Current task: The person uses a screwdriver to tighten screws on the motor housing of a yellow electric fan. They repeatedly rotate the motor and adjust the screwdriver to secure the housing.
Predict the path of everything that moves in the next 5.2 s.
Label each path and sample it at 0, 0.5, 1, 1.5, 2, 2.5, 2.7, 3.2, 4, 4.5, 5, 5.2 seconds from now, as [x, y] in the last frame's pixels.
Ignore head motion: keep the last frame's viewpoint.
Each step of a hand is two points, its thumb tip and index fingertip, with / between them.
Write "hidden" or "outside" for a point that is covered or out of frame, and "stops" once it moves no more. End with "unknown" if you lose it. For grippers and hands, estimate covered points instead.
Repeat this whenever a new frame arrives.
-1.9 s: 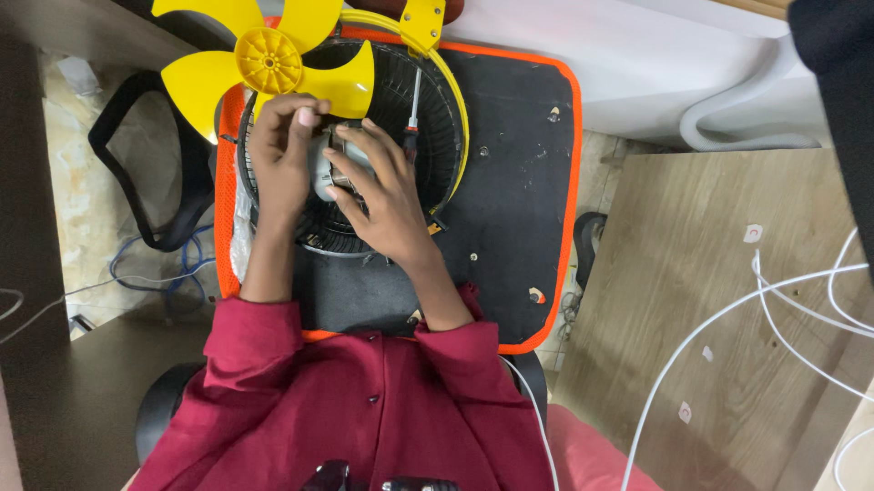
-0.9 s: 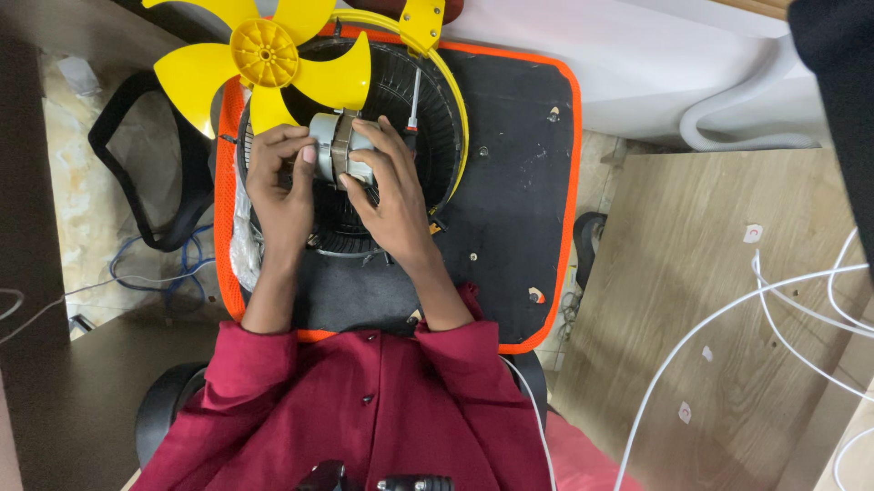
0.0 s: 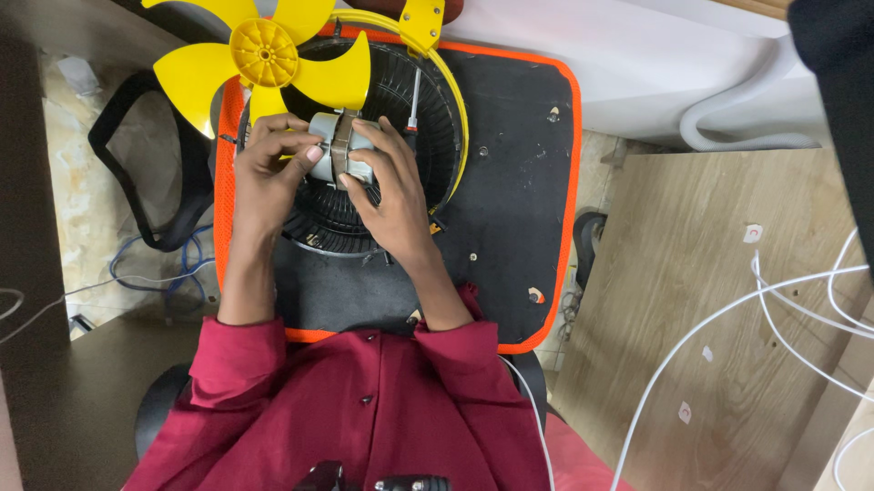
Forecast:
red and black screwdriver: [411, 130] [411, 130] [411, 130] [411, 126] [433, 126] [413, 111] [422, 125] [456, 140] [440, 146] [440, 148] [436, 155] [433, 148]
left hand: [320, 152]/[319, 138] [320, 151]/[319, 138] [319, 152]/[318, 139] [317, 151]/[317, 137] [318, 152]/[318, 137] [318, 152]/[317, 137] [319, 153]/[318, 141] [310, 154]/[310, 142] [307, 154]/[306, 140] [307, 154]/[305, 140] [305, 151]/[303, 139] [302, 149]/[299, 138]
right hand: [343, 179]/[353, 157] [343, 178]/[353, 156] [389, 148]/[398, 131] [394, 134]/[420, 108] [419, 170]/[441, 126] [408, 152]/[419, 118] [435, 136]/[470, 106] [462, 142]/[527, 123] [474, 145]/[523, 134] [474, 149]/[525, 140] [461, 158]/[523, 150] [458, 160]/[515, 147]

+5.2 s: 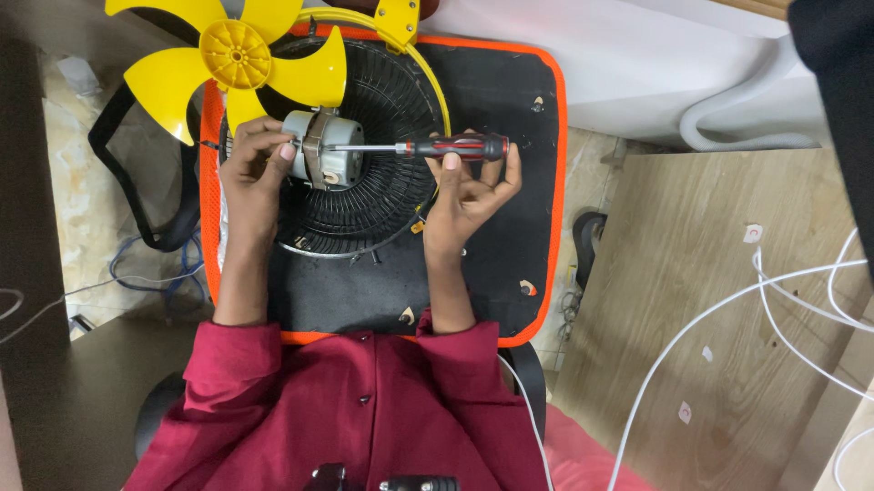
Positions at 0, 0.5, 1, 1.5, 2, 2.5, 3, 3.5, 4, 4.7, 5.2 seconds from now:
red and black screwdriver: [425, 147] [425, 153] [423, 155] [424, 154] [427, 153] [430, 128] [426, 157] stops
right hand: [450, 160]/[508, 146] [451, 164]/[509, 150] [450, 161]/[506, 151] [445, 173]/[505, 157] [448, 158]/[516, 146] [451, 140]/[518, 114] [447, 166]/[512, 155] [446, 173]/[506, 153] [450, 168]/[513, 149] [445, 170]/[509, 150] [445, 173]/[508, 155]

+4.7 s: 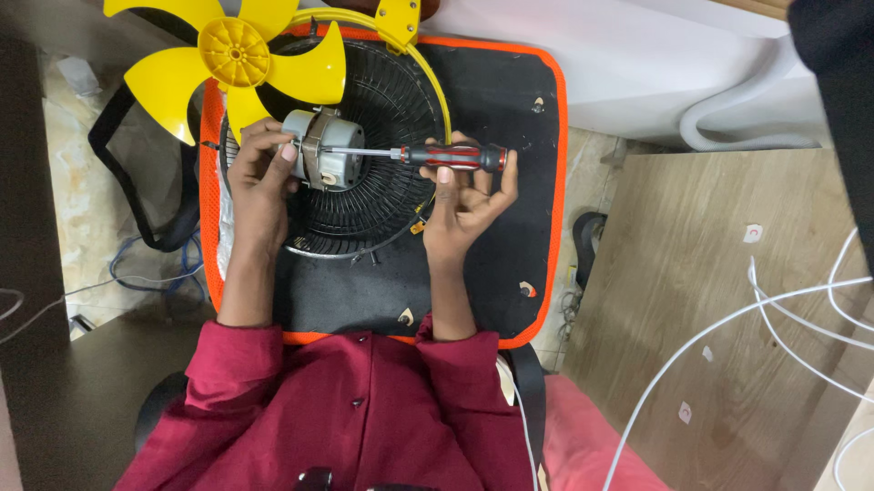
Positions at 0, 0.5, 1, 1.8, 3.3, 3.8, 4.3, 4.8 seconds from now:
left hand: [292, 150]/[290, 140] [293, 151]/[291, 140] [292, 151]/[290, 141] [292, 149]/[289, 139] [292, 149]/[290, 139] [284, 145]/[278, 124] stops

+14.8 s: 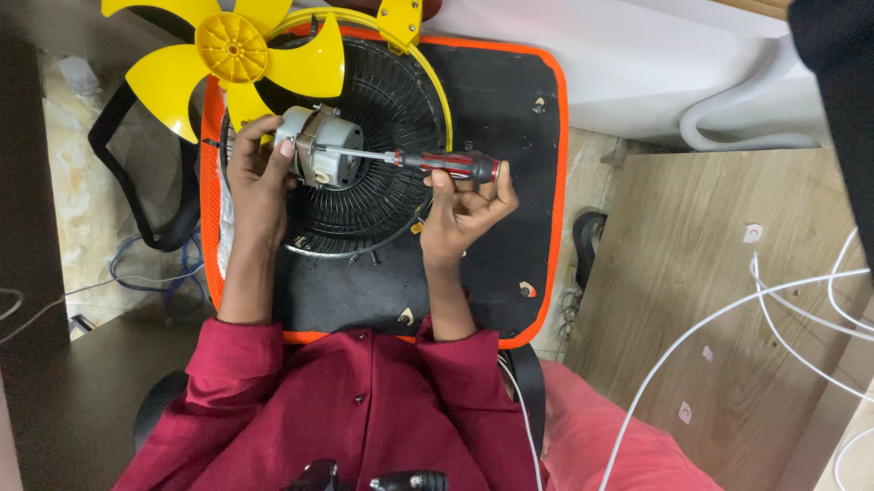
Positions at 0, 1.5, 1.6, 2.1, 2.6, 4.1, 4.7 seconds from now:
left hand: [290, 144]/[278, 122] [292, 145]/[279, 118] [292, 147]/[292, 129] [293, 147]/[296, 136] [294, 148]/[295, 137] [295, 144]/[280, 118] [293, 144]/[280, 118]

